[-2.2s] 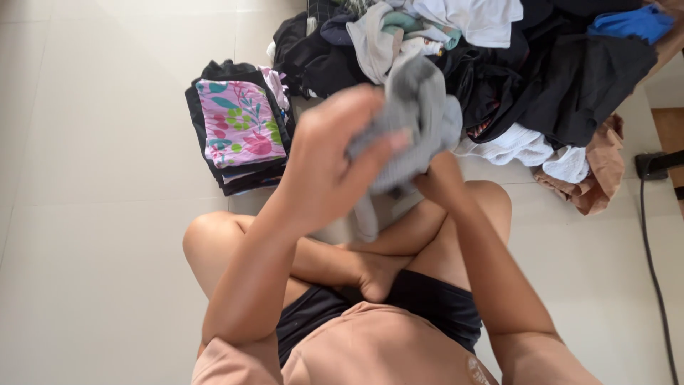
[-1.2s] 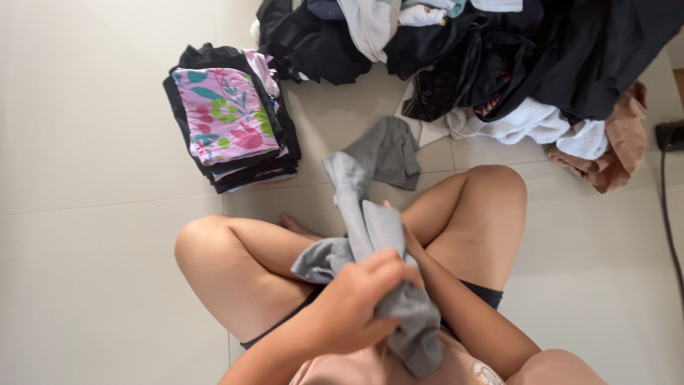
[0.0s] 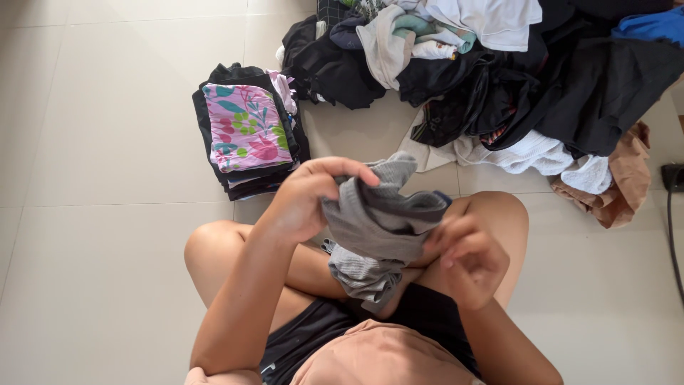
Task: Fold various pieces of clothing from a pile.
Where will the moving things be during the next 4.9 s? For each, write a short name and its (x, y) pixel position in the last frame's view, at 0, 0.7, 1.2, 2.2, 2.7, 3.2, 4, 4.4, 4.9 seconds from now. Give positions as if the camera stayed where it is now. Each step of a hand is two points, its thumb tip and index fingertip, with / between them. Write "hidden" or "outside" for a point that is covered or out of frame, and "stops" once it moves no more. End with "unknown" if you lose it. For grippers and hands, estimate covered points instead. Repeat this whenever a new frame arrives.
gray ribbed garment: (379, 222) (378, 221) (413, 145) (373, 172) (348, 134) (365, 84) (387, 260) (371, 215) (374, 215)
left hand: (335, 196)/(370, 181) (363, 194)/(402, 194) (330, 147)/(323, 134) (357, 148)/(386, 147) (257, 35)/(217, 30) unknown
right hand: (443, 257)/(449, 255) (417, 195)/(439, 148) (522, 74)/(546, 45) (413, 203)/(416, 190) (453, 111)/(455, 86) (457, 119)/(455, 74) (392, 292)/(378, 285) (411, 215)/(385, 228) (423, 271)/(410, 236)

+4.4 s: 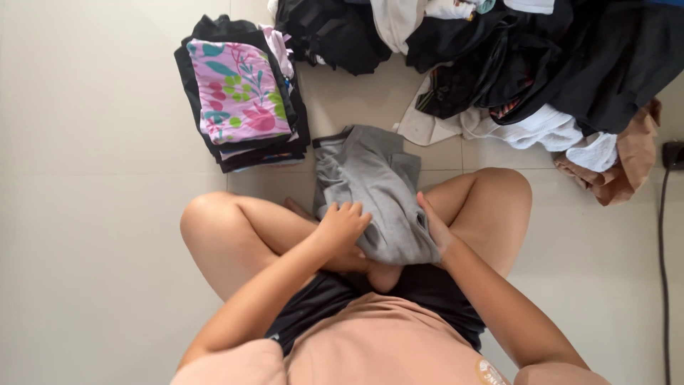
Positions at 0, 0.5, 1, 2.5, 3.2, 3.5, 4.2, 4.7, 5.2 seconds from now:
gray ribbed garment: (374, 195) (379, 200) (393, 126) (383, 179) (392, 184) (389, 185) (204, 53) (217, 84) (232, 112)
left hand: (361, 253)/(368, 216) (356, 221)/(357, 215) (329, 94)/(337, 89) (319, 206)/(332, 205) (383, 175)/(373, 139) (366, 192)/(345, 181) (193, 89)/(159, 70) (225, 137)/(211, 115) (346, 170)/(346, 159)
right hand: (416, 198)/(387, 209) (427, 260)/(416, 224) (483, 113)/(490, 104) (430, 237)/(432, 232) (360, 230)/(359, 230) (381, 203)/(377, 205) (261, 80)/(263, 44) (286, 126)/(270, 114) (390, 172)/(391, 173)

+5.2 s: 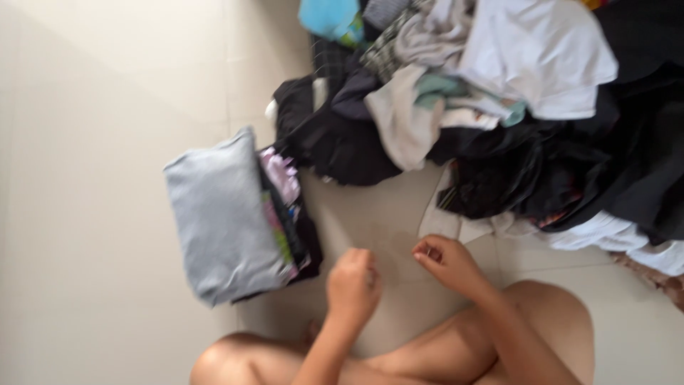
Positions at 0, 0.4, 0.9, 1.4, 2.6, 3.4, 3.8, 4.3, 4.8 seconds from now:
teal and white patterned towel: (417, 109) (401, 129) (423, 167) (476, 287) outside (416, 348) (428, 328) outside (488, 361)
pale gray-white shirt: (518, 56) (518, 56) (518, 56) (518, 56) (451, 234) outside stops
left hand: (369, 267)/(367, 256) (411, 180)/(395, 172) (430, 222)/(428, 214) outside (409, 373)/(407, 351) (459, 358)/(489, 360) (384, 335)/(409, 319) outside (413, 335)/(415, 328)
right hand: (414, 253)/(415, 253) (414, 249)/(414, 248) (446, 220)/(439, 220) (482, 220)/(462, 215) (405, 233)/(396, 213) (457, 296)/(433, 247) (536, 256)/(525, 260) outside outside

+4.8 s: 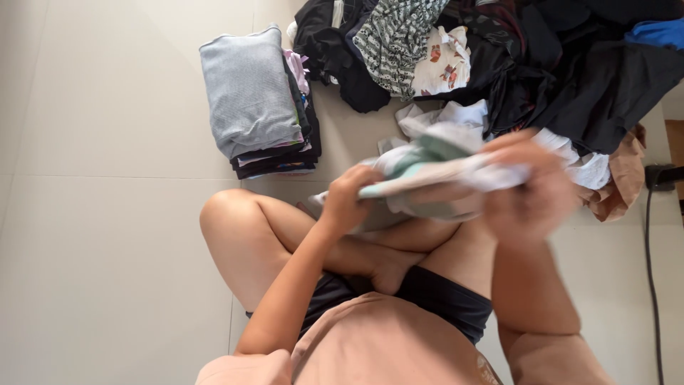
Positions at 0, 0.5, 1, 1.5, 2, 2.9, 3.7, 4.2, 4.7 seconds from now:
teal and white patterned towel: (427, 180) (462, 176) (382, 169) (392, 230) (400, 82) (404, 115) (373, 197) stops
left hand: (371, 194)/(375, 178) (256, 210)/(257, 198) (372, 193)/(374, 195) (366, 231)/(377, 212) (302, 63)/(321, 19) (316, 88)/(318, 68) (321, 203)/(323, 196) (337, 237)/(342, 209) (338, 186)/(329, 172)

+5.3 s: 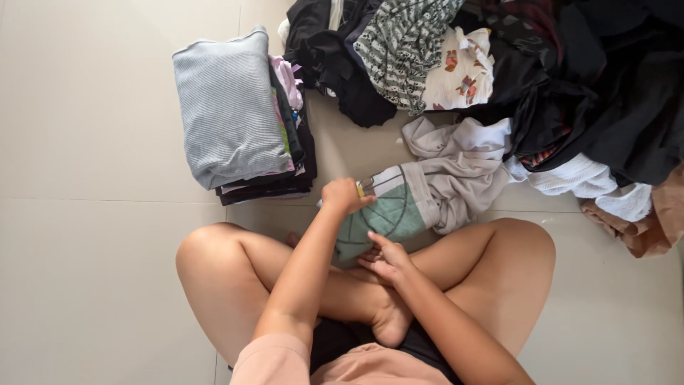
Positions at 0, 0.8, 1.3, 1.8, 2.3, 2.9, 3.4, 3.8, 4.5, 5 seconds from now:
teal and white patterned towel: (383, 212) (155, 63) (157, 53) (215, 147) stops
pale gray-white shirt: (462, 166) (462, 166) (462, 166) (462, 166) (453, 138) (403, 219) (428, 237) (406, 138) (404, 169) (412, 156)
left hand: (375, 202)/(350, 195) (186, 100)/(156, 101) (187, 101)/(165, 100) (264, 112)/(241, 80) (293, 147)/(275, 118) (423, 250)/(411, 218) (438, 236)/(407, 230) (441, 142)/(417, 124) (433, 139)/(446, 113) (401, 165)/(403, 140)
right hand: (370, 234)/(365, 242) (222, 114)/(240, 67) (189, 95)/(175, 63) (229, 120)/(219, 80) (420, 163)/(429, 142) (415, 253)/(422, 243) (469, 307)/(479, 288) (456, 209)/(452, 195) (429, 144)/(431, 125) (418, 152)/(416, 131)

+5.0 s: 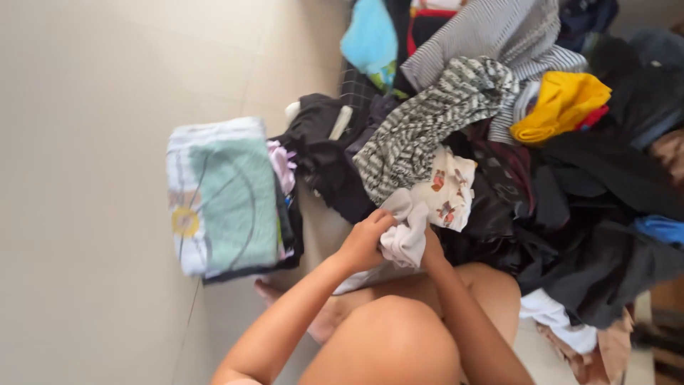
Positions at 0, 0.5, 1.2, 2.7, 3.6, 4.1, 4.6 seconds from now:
pale gray-white shirt: (401, 237) (447, 240) (434, 281) (391, 316) (367, 299) (352, 317) (528, 263)
left hand: (392, 248)/(398, 227) (419, 233)/(415, 212) (412, 241)/(411, 232) (348, 313)/(367, 282) (338, 323)/(344, 316) (249, 301)/(254, 293) unknown
right hand: (405, 231)/(407, 212) (462, 259)/(489, 237) (487, 276)/(489, 250) (403, 364)/(386, 355) (374, 338)/(382, 308) (432, 321)/(431, 285) (594, 236)/(634, 210)

